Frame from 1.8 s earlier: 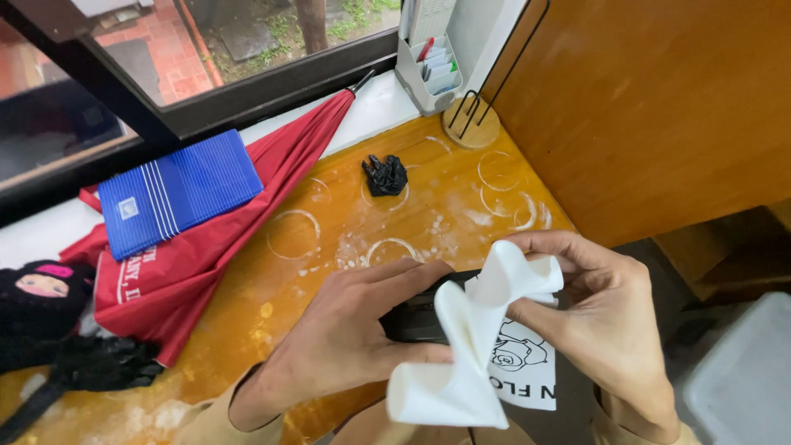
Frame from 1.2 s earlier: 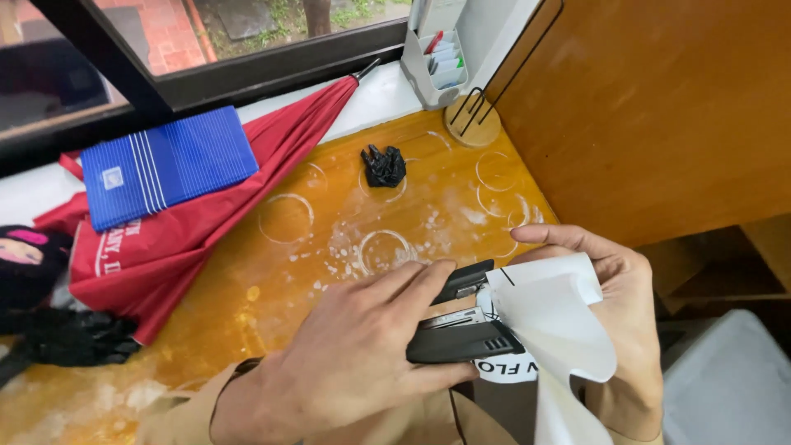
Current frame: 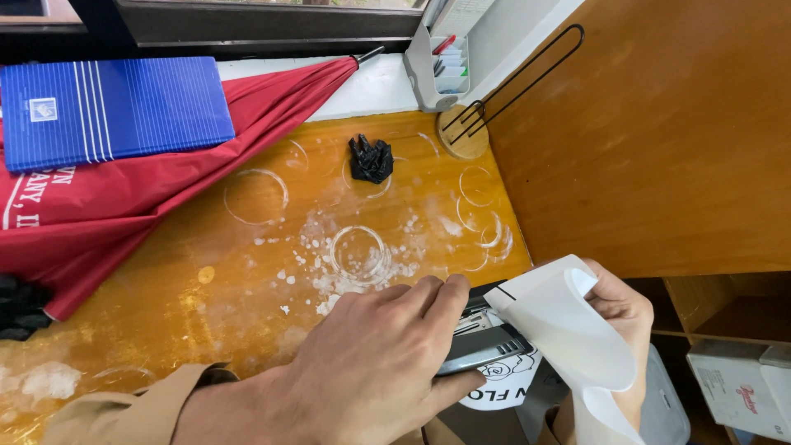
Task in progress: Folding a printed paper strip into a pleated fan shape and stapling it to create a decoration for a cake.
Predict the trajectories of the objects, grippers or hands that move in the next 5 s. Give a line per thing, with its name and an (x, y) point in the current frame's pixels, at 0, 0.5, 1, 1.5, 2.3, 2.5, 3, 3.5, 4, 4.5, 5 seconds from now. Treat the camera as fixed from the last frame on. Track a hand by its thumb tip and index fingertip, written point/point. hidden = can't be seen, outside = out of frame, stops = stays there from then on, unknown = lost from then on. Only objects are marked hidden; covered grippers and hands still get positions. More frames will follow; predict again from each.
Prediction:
white printed paper strip: (562, 328) (569, 326) (567, 320) (559, 318) (526, 302) (487, 269) (455, 273) (421, 262) (433, 235) (439, 242) (420, 215)
black stapler: (480, 336) (481, 335) (473, 330) (470, 326) (449, 294) (428, 277) (341, 248) (299, 265) stops
left hand: (482, 385)/(460, 283) (487, 384)/(461, 290) (490, 378)/(458, 293) (479, 372)/(453, 296) (457, 324)/(445, 285) (442, 319)/(431, 270) (352, 280)/(339, 234) (418, 235)/(408, 242) (419, 212)/(414, 210) (423, 247)/(416, 242) (411, 219)/(403, 210)
right hand: (531, 421)/(542, 395) (539, 400)/(554, 384) (540, 292)/(545, 269) (532, 296)/(540, 274) (473, 319)/(500, 243) (470, 321)/(473, 258) (443, 249)/(449, 248) (419, 254)/(427, 243) (424, 285)/(427, 258) (439, 251)/(438, 267) (492, 250)/(519, 210)

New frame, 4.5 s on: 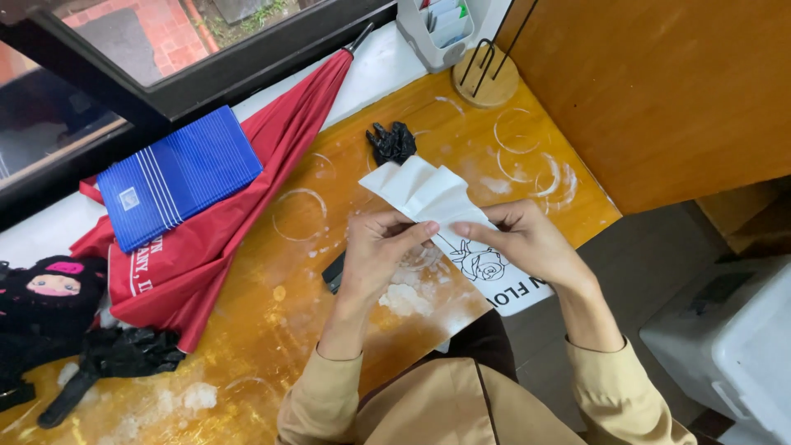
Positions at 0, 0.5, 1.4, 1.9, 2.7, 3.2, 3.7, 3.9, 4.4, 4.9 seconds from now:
white printed paper strip: (451, 216) (424, 195) (431, 203) (433, 218) (423, 213) (430, 210) (428, 228) (429, 224) (423, 240) (427, 238)
left hand: (438, 225)/(431, 221) (416, 201)/(406, 194) (436, 209)/(417, 214) (448, 222)/(422, 216) (430, 227)/(410, 219) (444, 221)/(418, 209) (455, 240)/(439, 219) (458, 238)/(437, 219) (450, 246)/(444, 227) (445, 263)/(438, 232)
right hand: (448, 227)/(453, 244) (503, 212)/(525, 158) (464, 212)/(470, 229) (446, 220)/(458, 226) (457, 221)/(453, 225) (454, 222)/(457, 225) (461, 236)/(480, 226) (463, 233)/(482, 224) (455, 246)/(473, 241) (468, 261)/(483, 256)

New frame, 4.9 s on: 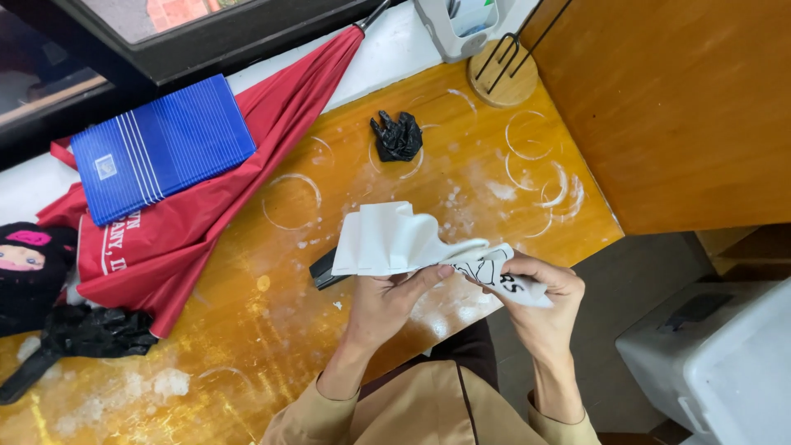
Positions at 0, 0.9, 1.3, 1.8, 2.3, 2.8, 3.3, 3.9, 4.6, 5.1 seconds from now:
white printed paper strip: (433, 250) (441, 231) (439, 235) (442, 272) (459, 265) (468, 284) (468, 243) (450, 219) (452, 188) (456, 190)
black stapler: (325, 269) (325, 269) (325, 269) (325, 269) (325, 269) (325, 269) (325, 269) (325, 269) (325, 269) (368, 263)
left hand: (449, 279)/(445, 245) (444, 268)/(441, 268) (446, 272)/(442, 275) (443, 288)/(435, 280) (459, 306)/(455, 272) (420, 233)/(445, 240) (426, 208)/(435, 209) (479, 248)/(468, 215) (469, 253)/(447, 211) (385, 286)/(365, 254)
right hand: (474, 280)/(491, 276) (472, 276)/(491, 261) (444, 275)/(466, 273) (465, 280)/(469, 270) (488, 274)/(493, 259) (496, 303)/(482, 281) (489, 282)/(486, 260) (488, 233)/(512, 206) (464, 213)/(483, 200) (455, 204)/(468, 197)

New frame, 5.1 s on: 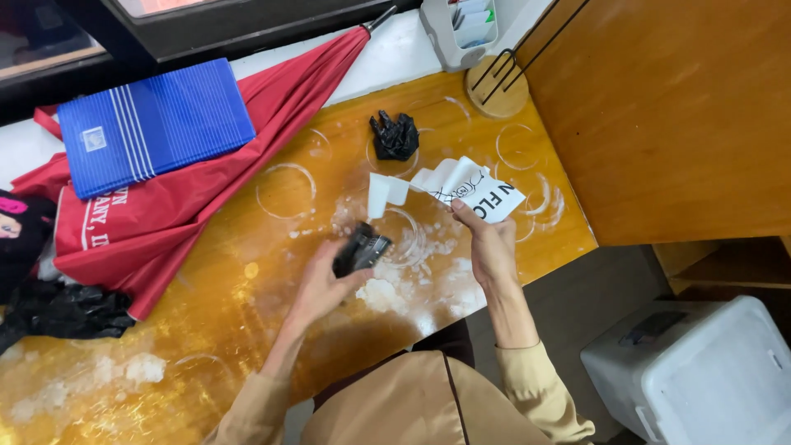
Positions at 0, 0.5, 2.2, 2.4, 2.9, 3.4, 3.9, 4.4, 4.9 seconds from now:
white printed paper strip: (451, 185) (458, 204) hidden (448, 252) (442, 246) (456, 262) (436, 191) (451, 203) (458, 217)
black stapler: (360, 252) (421, 249) (422, 274) (420, 274) (414, 278) (412, 278) (401, 242) (383, 265) (310, 298)
left hand: (374, 276)/(354, 245) (451, 282)/(425, 233) (449, 307)/(421, 257) (447, 307)/(428, 264) (446, 309)/(428, 265) (438, 305)/(424, 264) (423, 275)/(400, 219) (378, 291)/(366, 243) (324, 301)/(327, 267)
right hand: (450, 198)/(462, 193) (452, 225)/(466, 219) unknown

